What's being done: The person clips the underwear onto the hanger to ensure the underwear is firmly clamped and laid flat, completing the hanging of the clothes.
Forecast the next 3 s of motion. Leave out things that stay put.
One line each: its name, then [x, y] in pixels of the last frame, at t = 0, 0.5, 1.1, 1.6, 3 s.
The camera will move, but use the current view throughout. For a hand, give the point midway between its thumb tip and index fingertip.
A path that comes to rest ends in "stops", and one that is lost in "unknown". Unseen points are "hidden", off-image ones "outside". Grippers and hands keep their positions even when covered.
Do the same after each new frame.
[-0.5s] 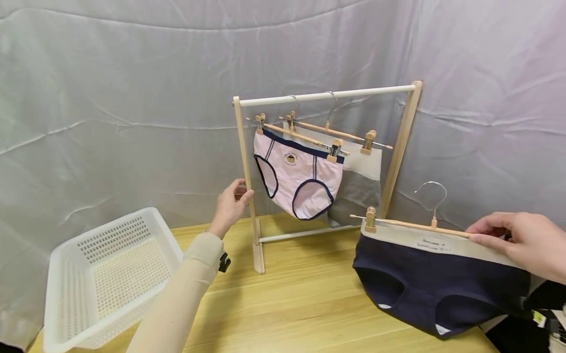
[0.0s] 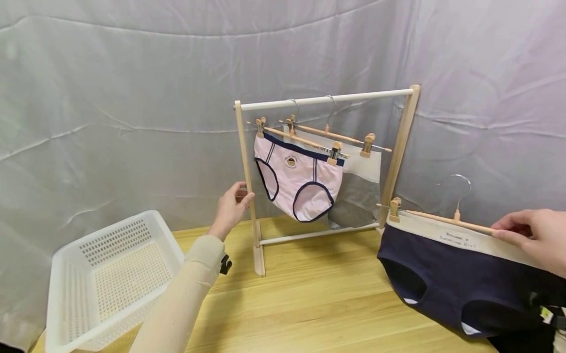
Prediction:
navy underwear on wooden clip hanger: hidden hidden [436, 221] [414, 189] [384, 162]

